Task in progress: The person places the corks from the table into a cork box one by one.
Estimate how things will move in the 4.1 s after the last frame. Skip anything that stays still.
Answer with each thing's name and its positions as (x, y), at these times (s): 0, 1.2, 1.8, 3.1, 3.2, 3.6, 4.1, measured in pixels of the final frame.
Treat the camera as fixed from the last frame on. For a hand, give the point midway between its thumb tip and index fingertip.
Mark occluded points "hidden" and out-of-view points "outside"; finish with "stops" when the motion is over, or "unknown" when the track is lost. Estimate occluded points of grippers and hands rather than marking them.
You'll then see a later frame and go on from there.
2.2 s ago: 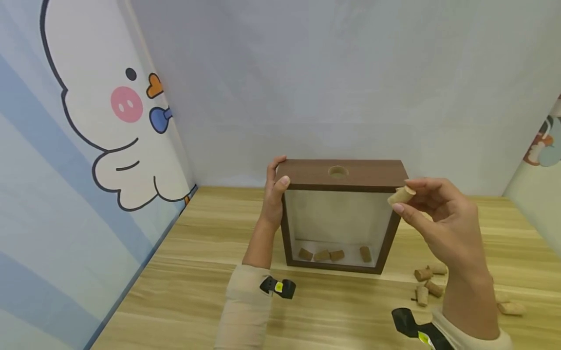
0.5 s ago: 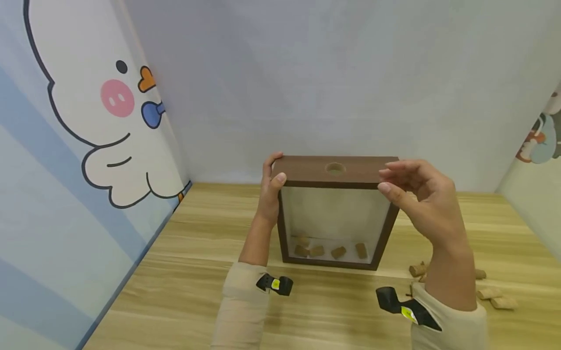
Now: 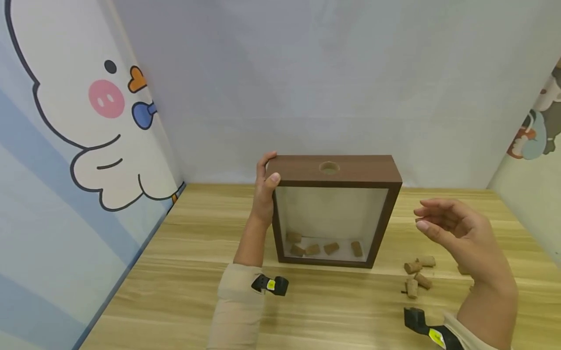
light tan cork: (427, 261) (427, 261) (428, 262) (414, 213) (415, 208) (419, 187) (382, 160)
right hand: (410, 213) (419, 250) (416, 255) (404, 213) (406, 206) (414, 186) (378, 160)

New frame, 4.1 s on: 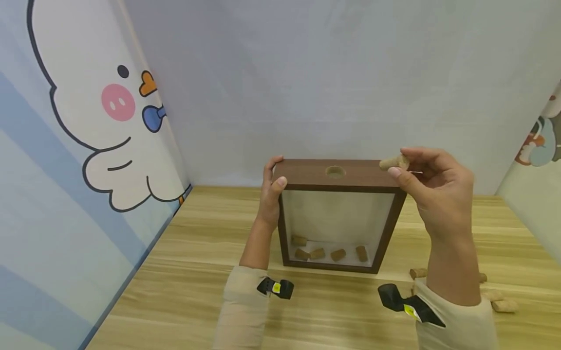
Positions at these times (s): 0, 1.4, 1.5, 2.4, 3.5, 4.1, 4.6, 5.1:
brown cork: (419, 273) (419, 273) (419, 273) (419, 273) (422, 272) (420, 247) (420, 217) (407, 179)
right hand: (386, 164) (360, 169) (376, 178) (410, 249) (409, 265) (408, 237) (409, 215) (395, 181)

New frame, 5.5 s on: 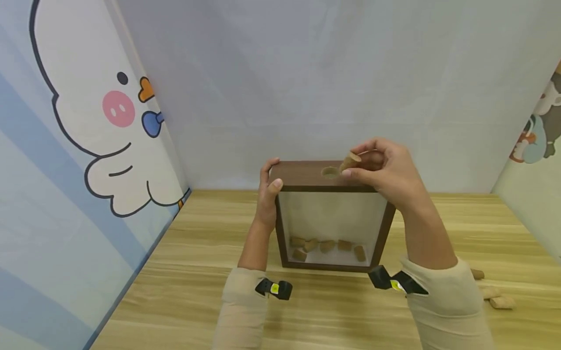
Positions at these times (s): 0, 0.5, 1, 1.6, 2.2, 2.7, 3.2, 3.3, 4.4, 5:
brown cork: (350, 163) (334, 164) hidden hidden hidden hidden hidden hidden hidden hidden
brown cork: (426, 285) (426, 285) (426, 285) (426, 285) (426, 285) (426, 285) (428, 284) (428, 280) (390, 204) (346, 173)
right hand: (341, 164) (327, 162) (382, 194) (393, 237) (412, 261) (411, 275) (414, 275) (414, 272) (382, 202) (340, 172)

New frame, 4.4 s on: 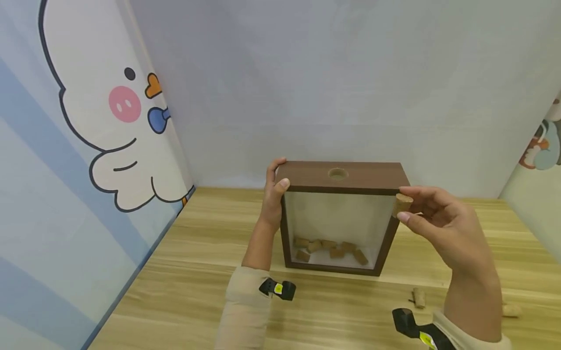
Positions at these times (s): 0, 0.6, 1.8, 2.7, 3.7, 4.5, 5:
brown cork: (402, 206) (358, 173) hidden hidden hidden hidden hidden
tan cork: (419, 297) (419, 297) (419, 297) (419, 297) (420, 299) (415, 293) (410, 266)
right hand: (391, 205) (349, 173) (393, 221) (412, 263) (405, 289) (403, 282) (398, 262)

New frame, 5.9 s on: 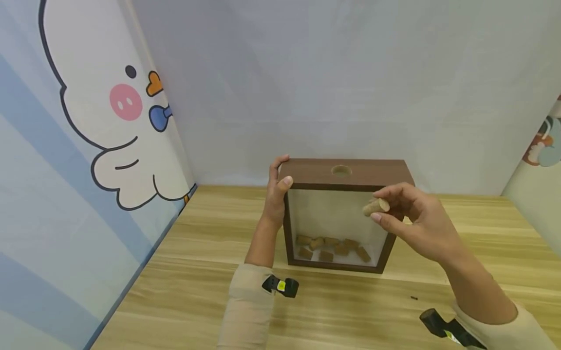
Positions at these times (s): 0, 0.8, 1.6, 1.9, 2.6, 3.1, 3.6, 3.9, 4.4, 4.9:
tan cork: (376, 207) (349, 165) hidden hidden hidden hidden hidden hidden hidden hidden
right hand: (366, 207) (338, 163) (376, 188) (394, 205) (413, 235) (437, 250) (456, 256) (463, 260) (465, 267) (469, 267)

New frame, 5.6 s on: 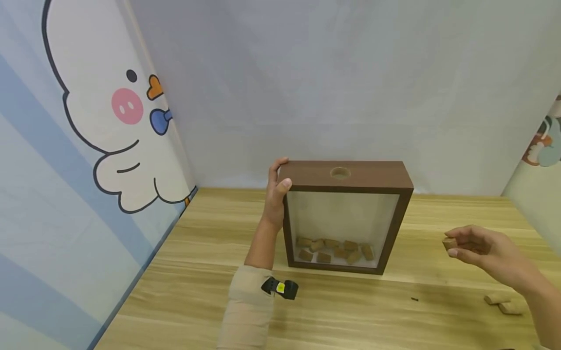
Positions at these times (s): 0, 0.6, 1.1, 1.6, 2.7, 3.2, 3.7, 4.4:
dark brown cork: (451, 244) (432, 219) (390, 184) (354, 168) hidden hidden hidden hidden
right hand: (435, 240) (419, 214) (381, 185) (343, 166) (397, 221) (433, 252) (449, 261) (473, 272)

